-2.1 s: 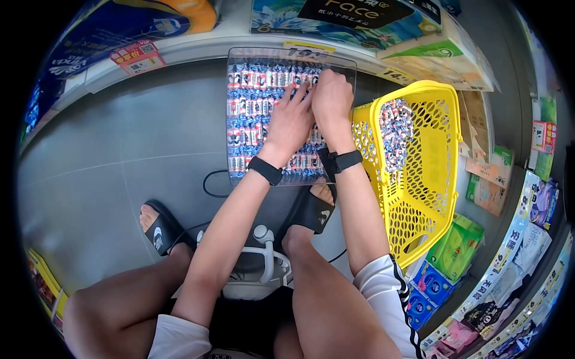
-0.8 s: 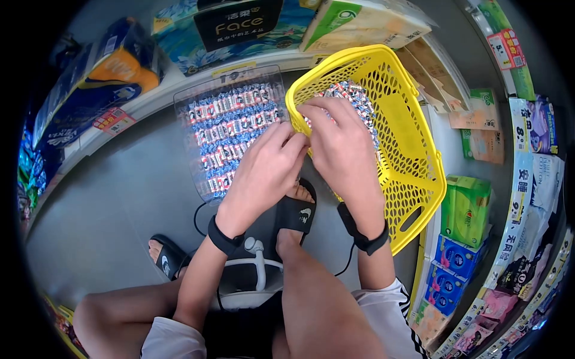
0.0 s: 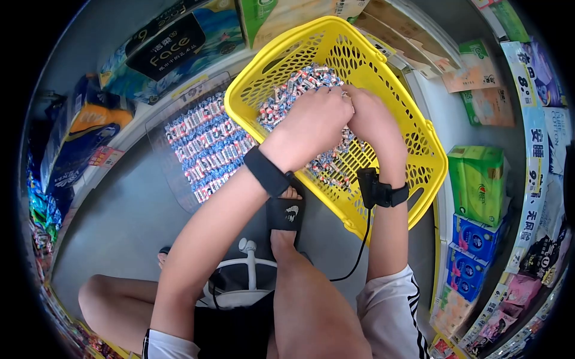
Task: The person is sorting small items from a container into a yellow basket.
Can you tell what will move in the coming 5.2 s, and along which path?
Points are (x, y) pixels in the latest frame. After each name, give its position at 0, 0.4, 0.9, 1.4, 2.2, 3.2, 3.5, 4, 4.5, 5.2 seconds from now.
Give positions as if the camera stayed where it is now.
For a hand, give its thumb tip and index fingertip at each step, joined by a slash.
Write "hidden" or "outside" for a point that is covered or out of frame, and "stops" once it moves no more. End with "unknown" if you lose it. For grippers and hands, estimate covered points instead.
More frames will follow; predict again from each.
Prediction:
small bunch of blue-white wrapped candies: hidden hidden hidden hidden hidden hidden hidden (265, 93) (192, 129) (195, 143)
left hand: (336, 113)/(340, 107) (340, 110)/(340, 104) (333, 105)/(337, 94) (331, 93)/(338, 83) (333, 91)/(333, 84) (336, 90)/(334, 91) (320, 89)/(323, 86) (248, 93)/(242, 84) (190, 133)/(185, 126) (196, 149)/(189, 143)
right hand: (348, 106)/(346, 87) (345, 117)/(344, 104) (342, 108)/(344, 86) (338, 105)/(341, 87) (337, 94)/(339, 84) (339, 94)/(339, 84) (332, 93)/(330, 87) (272, 96)/(271, 82) (203, 117)/(202, 116) (202, 135)/(202, 130)

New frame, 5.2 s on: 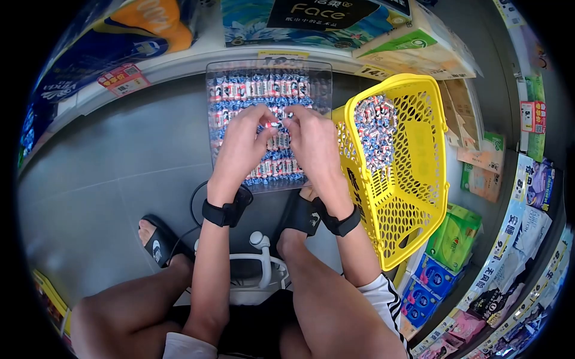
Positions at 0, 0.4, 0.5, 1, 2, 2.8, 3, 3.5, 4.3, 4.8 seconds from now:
small bunch of blue-white wrapped candies: (277, 121) (279, 111) (282, 110) (301, 88) (306, 86) hidden hidden hidden hidden hidden
left hand: (273, 128)/(269, 117) (275, 115)/(276, 103) (274, 114)/(276, 102) (282, 108)/(294, 93) (283, 97)/(311, 82) (297, 95)/(320, 79) (297, 98)/(322, 77) (296, 95)/(319, 79) (294, 91)/(319, 76) (309, 87)/(324, 78)
right hand: (290, 118)/(291, 112) (285, 122)/(285, 105) (282, 121)/(286, 102) (295, 103)/(303, 91) (294, 116)/(311, 91) (294, 123)/(307, 94) (291, 125)/(297, 96) (292, 125)/(301, 95) (295, 117)/(304, 87) (302, 122)/(305, 97)

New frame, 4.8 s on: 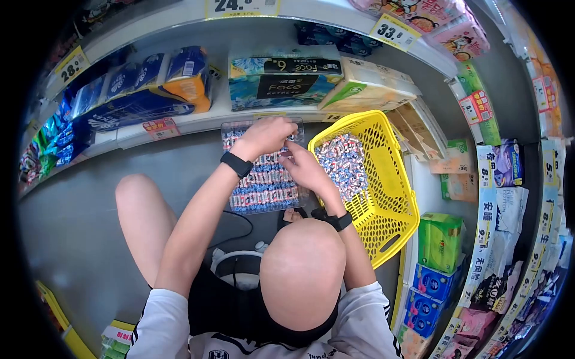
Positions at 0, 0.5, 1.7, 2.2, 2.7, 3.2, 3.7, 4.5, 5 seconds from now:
yellow plastic shopping basket: (367, 181) (367, 181) (358, 185) (359, 187) (359, 191) (357, 180) stops
left hand: (283, 136)/(292, 129) (328, 161)/(336, 161) (328, 173)/(331, 138) (327, 173)/(333, 140) (329, 171)/(338, 146) (355, 165)/(346, 164) (346, 156)/(347, 155) (346, 159)/(344, 155) (349, 167)/(352, 164)
right hand: (280, 157)/(281, 142) (350, 184)/(351, 172) (378, 246)/(380, 240) (374, 251)/(375, 244) (372, 252)/(373, 248) (371, 230)/(374, 222) (355, 188)/(356, 173) (347, 173)/(349, 159) (369, 179)/(365, 167)

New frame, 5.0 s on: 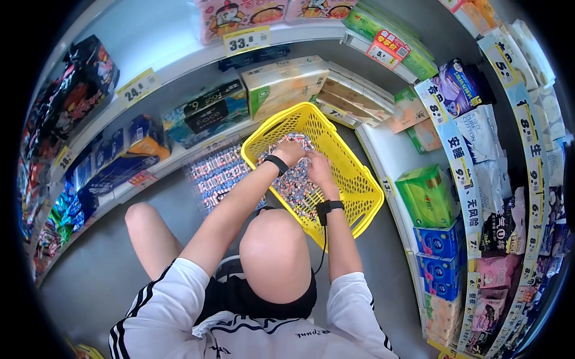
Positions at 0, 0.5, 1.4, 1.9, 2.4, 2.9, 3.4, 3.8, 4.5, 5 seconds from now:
small bunch of blue-white wrapped candies: (304, 153) (277, 152) (205, 169) (193, 178) (199, 183) (197, 182) (197, 186) (197, 187) (187, 191) hidden
left hand: (292, 158)/(296, 155) (269, 155)/(275, 147) (212, 171)/(203, 164) (205, 190)/(192, 179) (217, 199)/(203, 187) (222, 197)/(203, 188) (219, 196)/(205, 190) (222, 191)/(204, 189) (225, 194)/(217, 192) (256, 172)/(253, 165)
right hand: (312, 162)/(305, 153) (281, 148)/(281, 143) (215, 155)/(215, 154) (199, 172)/(198, 171) (203, 176)/(202, 178) (199, 179)/(195, 176) (201, 181)/(198, 181) (199, 181)/(195, 182) (197, 188)/(194, 189) (271, 151)/(271, 143)

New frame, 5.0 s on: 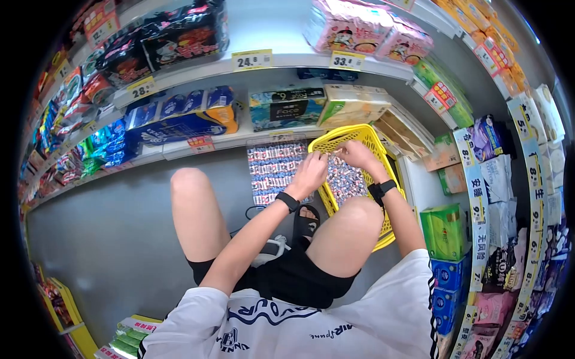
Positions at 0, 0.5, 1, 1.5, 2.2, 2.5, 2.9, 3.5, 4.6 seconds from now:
small bunch of blue-white wrapped candies: hidden hidden hidden hidden hidden (344, 167) (314, 159) (273, 157) (275, 170)
left hand: (325, 164)/(324, 158) (346, 166)/(346, 164) (338, 172)/(336, 169) (337, 177)/(334, 171) (338, 174)/(340, 173) (335, 165)/(337, 165) (307, 161)/(312, 158) (267, 166)/(269, 157) (270, 174)/(271, 167)
right hand: (338, 153)/(338, 147) (350, 179)/(350, 172) (337, 185)/(336, 174) (336, 185)/(336, 178) (338, 187)/(340, 170) (341, 174)/(338, 167) (323, 169)/(317, 163) (284, 162)/(276, 156) (281, 169)/(284, 171)

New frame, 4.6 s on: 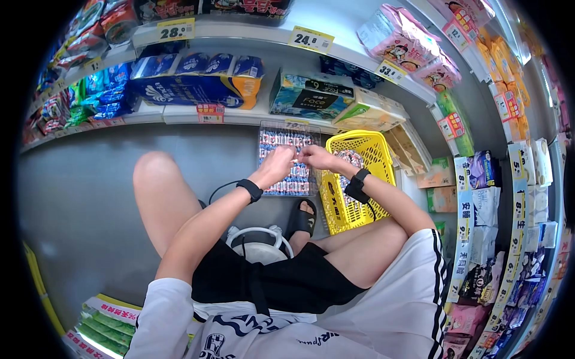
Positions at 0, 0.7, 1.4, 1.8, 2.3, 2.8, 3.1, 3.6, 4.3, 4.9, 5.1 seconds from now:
small bunch of blue-white wrapped candies: (297, 157) (286, 149) (266, 149) (264, 151) (263, 152) (263, 153) (264, 152) (267, 153) hidden hidden hidden
left hand: (291, 160)/(292, 153) (285, 156)/(281, 149) (270, 169)/(269, 157) (272, 175)/(266, 162) (272, 176)/(267, 165) (272, 172)/(267, 164) (272, 174)/(267, 165) (300, 176)/(293, 172) (347, 171)/(346, 169) (349, 166)/(349, 166) (348, 167)/(346, 165)
right hand: (299, 157)/(301, 160) (286, 152)/(284, 152) (266, 146)/(265, 145) (264, 149)/(263, 147) (264, 152)/(265, 149) (264, 152)/(264, 150) (266, 151)/(264, 148) (284, 139)/(279, 141) (351, 145)/(352, 147) (345, 172)/(343, 170) (345, 177)/(341, 175)

